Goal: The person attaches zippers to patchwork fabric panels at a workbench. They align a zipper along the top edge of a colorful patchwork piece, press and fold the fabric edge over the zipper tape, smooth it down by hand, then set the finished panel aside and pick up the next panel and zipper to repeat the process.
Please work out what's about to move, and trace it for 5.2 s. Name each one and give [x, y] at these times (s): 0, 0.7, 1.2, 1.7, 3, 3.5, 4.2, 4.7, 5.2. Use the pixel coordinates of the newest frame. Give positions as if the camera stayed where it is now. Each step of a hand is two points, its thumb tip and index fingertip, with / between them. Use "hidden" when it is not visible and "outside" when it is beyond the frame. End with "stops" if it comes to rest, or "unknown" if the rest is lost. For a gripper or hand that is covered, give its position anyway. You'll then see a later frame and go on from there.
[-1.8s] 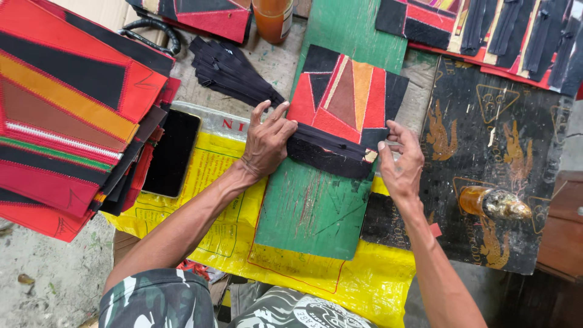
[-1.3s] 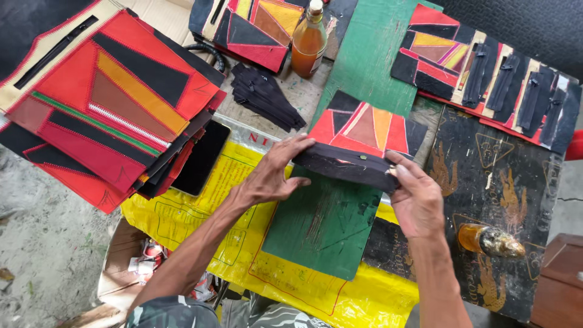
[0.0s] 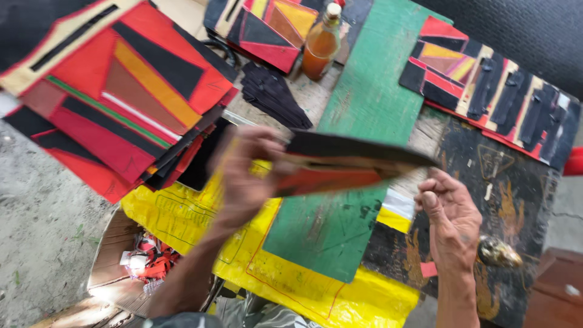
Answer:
patchwork panel with fitted zipper, red with brown and yellow wedges: [346, 166] [187, 99] stops
patchwork panel with cream slot and green, yellow and pink stripes: [448, 69] [448, 69] [462, 58] [426, 78] [389, 109] stops
black zipper: [486, 87] [486, 87] [485, 79] [531, 93] [356, 172] [359, 176] [350, 171] [351, 167] [353, 162]
left hand: [287, 162]/[275, 140] [402, 96]/[401, 79] [473, 44]/[456, 24] [421, 65]/[404, 40] [377, 172]/[371, 171] [369, 167]/[361, 168] [348, 160]/[343, 154] [340, 156]/[334, 151] [407, 148]/[424, 114]
right hand: [426, 196]/[428, 181] [514, 76]/[516, 73] [516, 24]/[536, 6] outside [389, 180]/[398, 163] [386, 173]/[392, 159] [372, 176]/[379, 162] [375, 172]/[383, 159] [429, 137]/[450, 123]

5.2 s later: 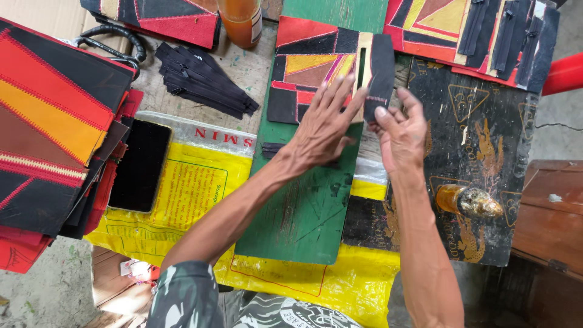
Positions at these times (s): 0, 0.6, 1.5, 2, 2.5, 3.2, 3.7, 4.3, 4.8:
patchwork panel with cream slot and green, yellow and pink stripes: [330, 73] [304, 228] [294, 218] [293, 216] [294, 214] [302, 176] stops
left hand: [354, 125]/[364, 81] [282, 209]/[288, 196] [269, 196]/[270, 186] [267, 194]/[268, 184] [270, 196]/[271, 185] [279, 155]/[277, 146] [279, 155]/[276, 148] [279, 155]/[277, 144] [280, 154]/[278, 143]
right hand: [378, 105]/[402, 79] [358, 211]/[354, 186] [340, 191]/[352, 168] [341, 191]/[351, 170] [339, 192]/[350, 168] [342, 151]/[351, 138] stops

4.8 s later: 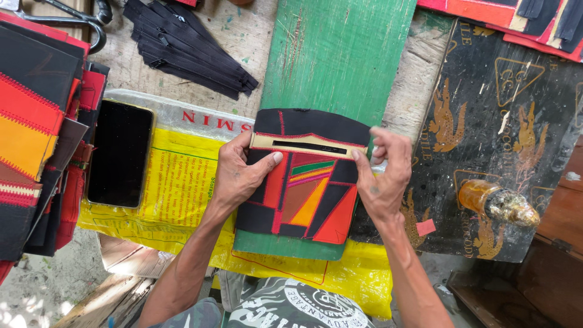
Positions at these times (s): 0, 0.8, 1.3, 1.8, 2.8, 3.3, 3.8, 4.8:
patchwork panel with cream slot and green, yellow and pink stripes: [303, 176] [303, 176] [307, 181] [300, 177] [296, 176] [294, 174] stops
black zipper: [310, 147] [310, 147] [310, 147] [304, 146] [301, 144] [292, 143] [291, 141] [303, 144]
left hand: [280, 153]/[278, 140] [280, 152]/[277, 141] [270, 150]/[288, 151] [255, 141]/[266, 127] [245, 132]/[249, 120] [248, 131]/[248, 118] [246, 130]/[248, 116] [247, 135]/[247, 107]
right hand: [354, 152]/[371, 134] [341, 156]/[344, 146] [343, 157]/[340, 148] [340, 157]/[336, 142] [327, 158]/[324, 141] [295, 148]/[292, 136] [288, 145]/[286, 132] [286, 148]/[275, 136]

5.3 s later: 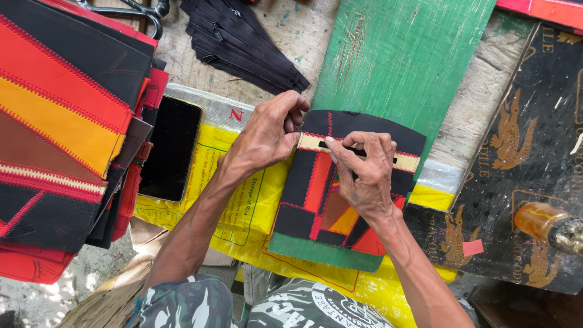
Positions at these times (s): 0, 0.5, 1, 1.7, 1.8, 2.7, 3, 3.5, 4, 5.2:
patchwork panel with cream slot and green, yellow and pink stripes: [346, 182] [346, 183] [345, 184] [344, 195] [346, 195] [359, 197] [366, 208] [444, 227] [411, 135] [407, 128]
black zipper: [355, 151] [357, 151] [355, 152] [337, 156] [351, 157] [378, 165] [375, 173] [381, 175] [387, 177] [380, 170]
left hand: [299, 137]/[306, 110] [302, 135]/[306, 110] [291, 126]/[302, 106] [314, 153]/[317, 148] [317, 153]/[319, 149] [363, 148]/[371, 129] [326, 160]/[318, 130] [334, 184]/[353, 177] [348, 173]/[344, 161] [331, 145]/[333, 130]
right hand: [334, 154]/[327, 142] [324, 152]/[325, 140] [326, 149]/[321, 140] [348, 162]/[344, 150] [366, 163]/[363, 151] [411, 175]/[442, 142] [428, 170]/[443, 159] [513, 230]/[559, 202] [433, 193]/[448, 186] [440, 185]/[459, 176]

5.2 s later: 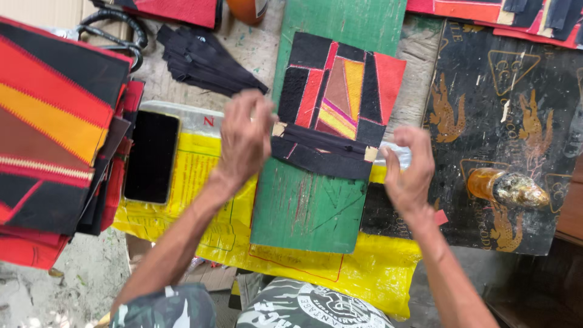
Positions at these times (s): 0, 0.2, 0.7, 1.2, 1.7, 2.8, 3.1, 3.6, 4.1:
black zipper: [323, 142] [324, 139] [322, 139] [321, 144] [333, 148] [319, 148] [321, 149] [339, 151] [319, 147]
left hand: [281, 127]/[278, 113] [325, 176]/[327, 155] [311, 178]/[304, 155] [294, 176]/[286, 155] [308, 147]/[300, 137] [278, 137]/[272, 116] [277, 136]/[278, 114] [330, 143]/[329, 115] [285, 127]/[279, 105]
right hand: [379, 151]/[389, 140] [360, 174]/[357, 169] [358, 181]/[351, 167] [359, 185]/[351, 172] [360, 167]/[365, 158] [353, 161]/[364, 146] [360, 164]/[365, 148] [355, 145]/[370, 141] [358, 149]/[371, 146]

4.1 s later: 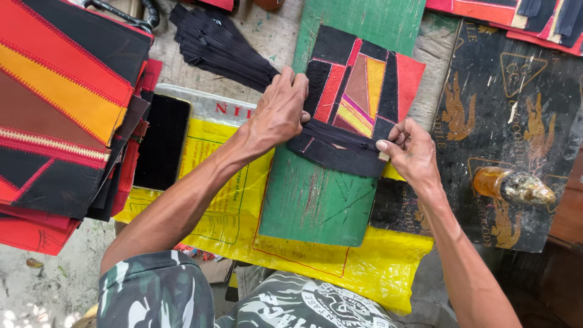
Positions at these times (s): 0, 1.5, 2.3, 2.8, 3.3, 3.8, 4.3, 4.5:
patchwork panel with cream slot and green, yellow and pink stripes: [355, 100] [351, 106] [78, 42] [90, 58] [82, 76] [73, 94] [65, 112] [65, 112]
black zipper: [341, 138] [338, 150] outside hidden hidden hidden hidden hidden
black zipper: [530, 7] [530, 7] [530, 7] [530, 7] outside outside outside [454, 34]
left hand: [307, 116]/[304, 92] [298, 125]/[309, 106] outside [164, 35]/outside outside outside outside [459, 18]/[453, 21]
right hand: [379, 141]/[392, 139] [371, 148]/[383, 142] [422, 179]/[429, 154] outside outside outside outside [486, 34]/[508, 28]

